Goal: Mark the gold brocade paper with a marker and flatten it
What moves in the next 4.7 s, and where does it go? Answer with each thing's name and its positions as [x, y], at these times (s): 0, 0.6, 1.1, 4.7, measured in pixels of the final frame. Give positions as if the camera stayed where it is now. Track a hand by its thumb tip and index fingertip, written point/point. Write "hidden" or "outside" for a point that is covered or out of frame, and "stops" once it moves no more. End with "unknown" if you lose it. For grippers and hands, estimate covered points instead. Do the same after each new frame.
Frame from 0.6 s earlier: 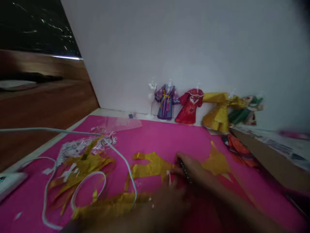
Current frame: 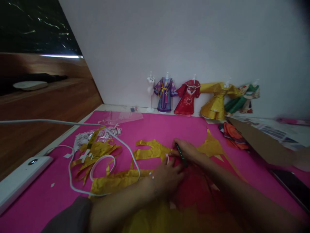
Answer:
dark green marker pen: [180, 154] [179, 154] [177, 154] [189, 138]
red card with gold pattern: [196, 186] [196, 187] [201, 182] [202, 182]
left hand: [181, 183]/[190, 173] [183, 207]/[181, 180] [182, 206]/[181, 176] [191, 186]/[183, 174]
right hand: [170, 153]/[174, 148] [170, 153]/[173, 149] [169, 153]/[173, 150] [166, 144]/[170, 152]

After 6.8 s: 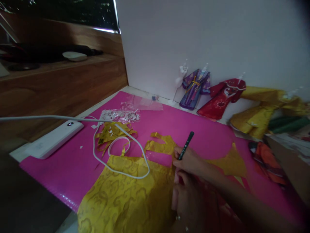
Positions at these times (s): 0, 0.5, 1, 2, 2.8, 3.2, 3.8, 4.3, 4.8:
dark green marker pen: [186, 146] [184, 145] [182, 143] [188, 147] [185, 149] [185, 148] [185, 153] [184, 155] [183, 155]
red card with gold pattern: hidden hidden [220, 198] [212, 199] [214, 198] [213, 197] [214, 200] [214, 198] [214, 197]
right hand: [178, 162]/[178, 161] [177, 162]/[177, 160] [174, 160]/[175, 161] [175, 162]/[177, 165] [172, 167]/[177, 169] [172, 167]/[177, 169] [173, 170]/[178, 173] [172, 175]/[177, 178] [172, 176]/[177, 179]

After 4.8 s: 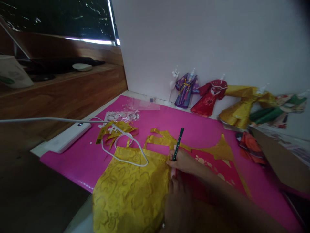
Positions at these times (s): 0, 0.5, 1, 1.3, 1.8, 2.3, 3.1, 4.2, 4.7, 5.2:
dark green marker pen: [178, 144] [176, 148] [177, 150] [176, 150] [177, 151] [174, 156] [175, 156] [176, 158] stops
left hand: [195, 203]/[188, 185] [194, 201]/[188, 185] [195, 200]/[190, 183] [194, 202]/[190, 187] [195, 211]/[190, 195] [196, 211]/[192, 195] [192, 214]/[187, 193] [197, 212]/[192, 195] [196, 212]/[191, 196] [201, 230]/[188, 192]
right hand: [170, 163]/[174, 163] [170, 165]/[174, 167] [168, 169]/[173, 170] [168, 170]/[172, 170] [169, 170]/[174, 171] [169, 177]/[171, 178] [169, 178]/[171, 178] [167, 181]/[170, 182] stops

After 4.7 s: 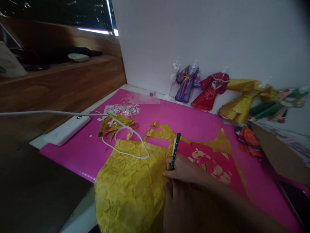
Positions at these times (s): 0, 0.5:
left hand: [194, 200]/[189, 185] [198, 216]/[186, 183]

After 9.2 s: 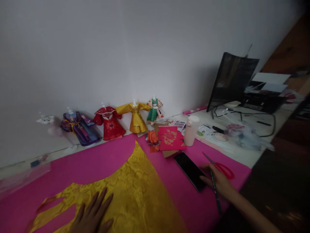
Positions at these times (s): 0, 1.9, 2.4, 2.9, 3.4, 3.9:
dark green marker pen: [216, 190] hidden hidden [169, 232] [170, 224] [173, 222]
large gold brocade paper sheet: [124, 206] [108, 232] [108, 230] [115, 225] [117, 224] [115, 232]
left hand: [109, 220]/[111, 196] [122, 188]/[121, 173] outside/[105, 213] outside/[112, 208] outside outside/[75, 227]

